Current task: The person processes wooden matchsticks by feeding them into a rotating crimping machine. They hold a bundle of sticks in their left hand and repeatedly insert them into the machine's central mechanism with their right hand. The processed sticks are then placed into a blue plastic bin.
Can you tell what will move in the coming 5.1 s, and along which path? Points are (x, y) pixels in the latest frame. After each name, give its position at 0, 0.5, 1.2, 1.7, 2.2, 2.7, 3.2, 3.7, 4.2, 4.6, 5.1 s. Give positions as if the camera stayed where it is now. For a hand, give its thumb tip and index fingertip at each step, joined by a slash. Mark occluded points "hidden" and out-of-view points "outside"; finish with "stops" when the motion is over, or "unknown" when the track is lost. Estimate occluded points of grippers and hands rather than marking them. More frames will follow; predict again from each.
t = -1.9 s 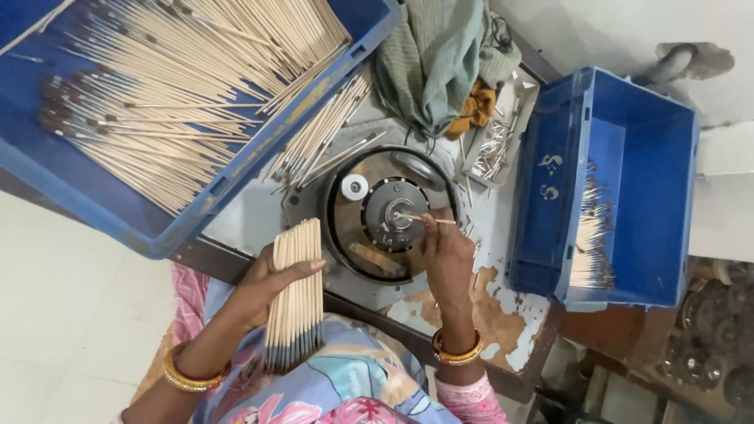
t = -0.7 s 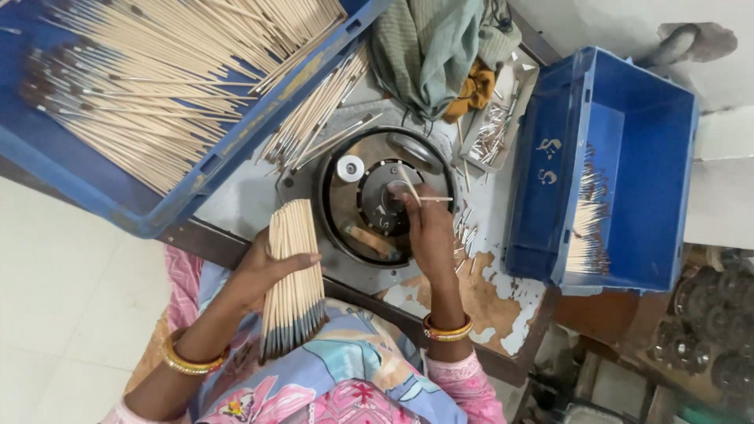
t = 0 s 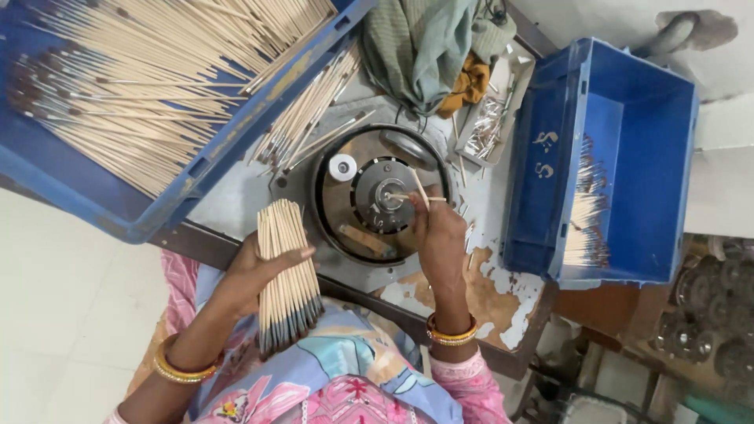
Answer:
thick bundle of dark-tipped wooden sticks: (286, 277) (310, 260) (316, 267) (292, 285) (296, 263) (298, 282) (291, 284) (317, 266) (290, 284) (303, 266) (293, 284)
small bunch of wooden sticks: (425, 198) (414, 242) (368, 254) (408, 205) (504, 226) (447, 223) (417, 212) (369, 256) (403, 209) (457, 238) (429, 222)
left hand: (304, 251)/(304, 242) (345, 264)/(343, 225) (346, 276)/(347, 237) (315, 265)/(307, 246) (331, 267)/(323, 238) (324, 266)/(314, 242) (314, 257)/(312, 243) (346, 272)/(346, 235) (310, 268)/(305, 252) (336, 267)/(329, 221) (320, 266)/(315, 250)
right hand: (416, 198)/(414, 201) (405, 249)/(403, 242) (369, 263)/(370, 248) (408, 216)/(411, 208) (449, 227)/(442, 224) (406, 216)/(402, 208) (415, 219)/(420, 199) (369, 269)/(378, 260) (403, 217)/(402, 202) (418, 252)/(408, 233) (402, 223)/(394, 208)

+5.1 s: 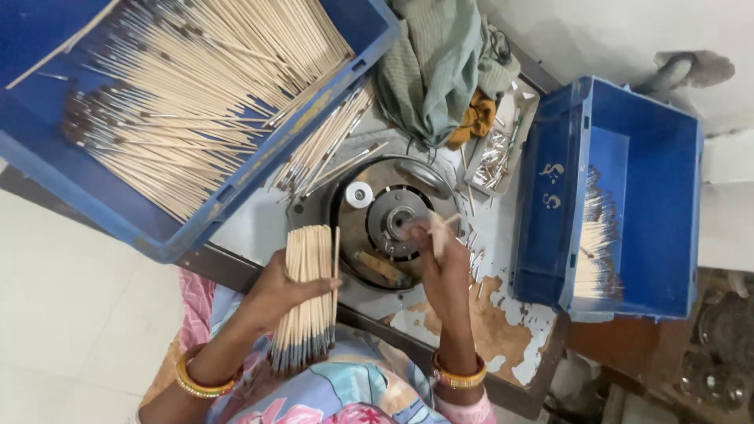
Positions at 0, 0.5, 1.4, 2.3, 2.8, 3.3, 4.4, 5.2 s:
thick bundle of dark-tipped wooden sticks: (306, 297) (304, 307) (300, 302) (298, 307) (312, 279) (308, 294) (313, 285) (312, 285)
small bunch of wooden sticks: (439, 239) (420, 228) (421, 224) (414, 227) (472, 239) (438, 252) (484, 248) (488, 243)
left hand: (333, 279)/(328, 264) (330, 280)/(331, 267) (328, 292)/(324, 271) (316, 285)/(315, 269) (342, 277)/(333, 256) (338, 283)/(334, 268) (344, 286)/(338, 264) (345, 285)/(337, 272)
right hand: (413, 240)/(406, 225) (420, 240)/(427, 228) (422, 230)/(427, 220) (419, 230)/(416, 221) (458, 244)/(453, 241) (411, 240)/(406, 234) (447, 252)/(442, 246) (438, 245)/(437, 235)

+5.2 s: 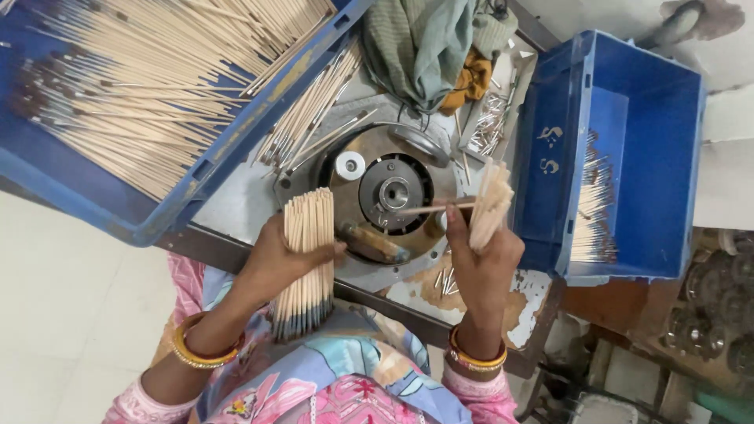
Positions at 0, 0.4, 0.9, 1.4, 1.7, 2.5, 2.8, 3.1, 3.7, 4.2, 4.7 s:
thick bundle of dark-tipped wooden sticks: (305, 264) (287, 281) (304, 272) (306, 265) (300, 283) (303, 273) (287, 280) (307, 265) (285, 285) (295, 282) (316, 265)
small bunch of wooden sticks: (488, 214) (413, 200) (413, 203) (365, 256) (413, 207) (416, 203) (403, 199) (374, 256) (416, 211) (406, 201) (363, 256)
left hand: (339, 263)/(331, 250) (304, 264)/(301, 247) (328, 260)/(326, 244) (334, 272)/(331, 245) (325, 251)/(321, 247) (332, 262)/(327, 244) (303, 261)/(298, 242) (336, 267)/(341, 236) (304, 260)/(297, 242) (320, 240)/(317, 232) (343, 269)/(341, 232)
right hand: (436, 219)/(434, 208) (402, 209)/(408, 199) (427, 218)/(434, 206) (379, 257)/(366, 219) (434, 222)/(437, 206) (430, 220)/(436, 202) (406, 214)/(406, 191) (364, 265)/(362, 249) (406, 221)/(402, 203) (421, 215)/(421, 188) (363, 274)/(366, 255)

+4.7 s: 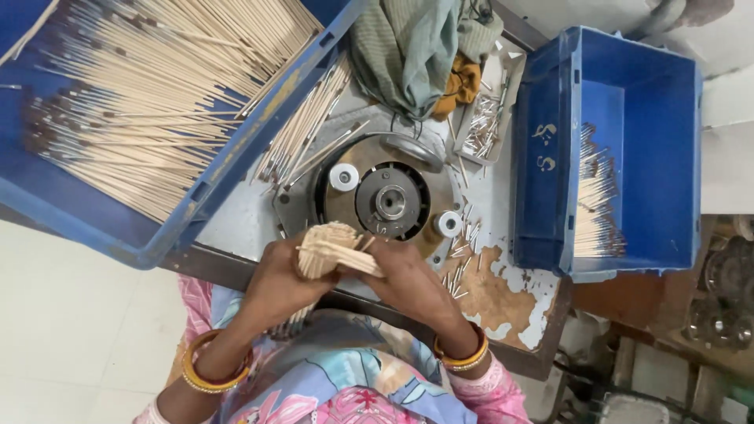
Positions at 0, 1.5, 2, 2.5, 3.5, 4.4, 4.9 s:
thick bundle of dark-tipped wooden sticks: (310, 271) (297, 275) (285, 279) (305, 265) (317, 293) (271, 280) (295, 292)
small bunch of wooden sticks: (356, 259) (423, 223) (402, 199) (377, 254) (404, 234) (583, 214) hidden
left hand: (337, 273)/(333, 237) (327, 265)/(318, 250) (300, 247)/(300, 238) (336, 269)/(337, 238) (342, 278)/(339, 260) (285, 249)/(284, 243) (322, 284)/(315, 264)
right hand: (358, 277)/(359, 258) (402, 219)/(399, 200) (409, 212)/(412, 190) (363, 264)/(369, 247) (379, 232)/(384, 246) (589, 216)/(598, 211) (531, 204)/(531, 201)

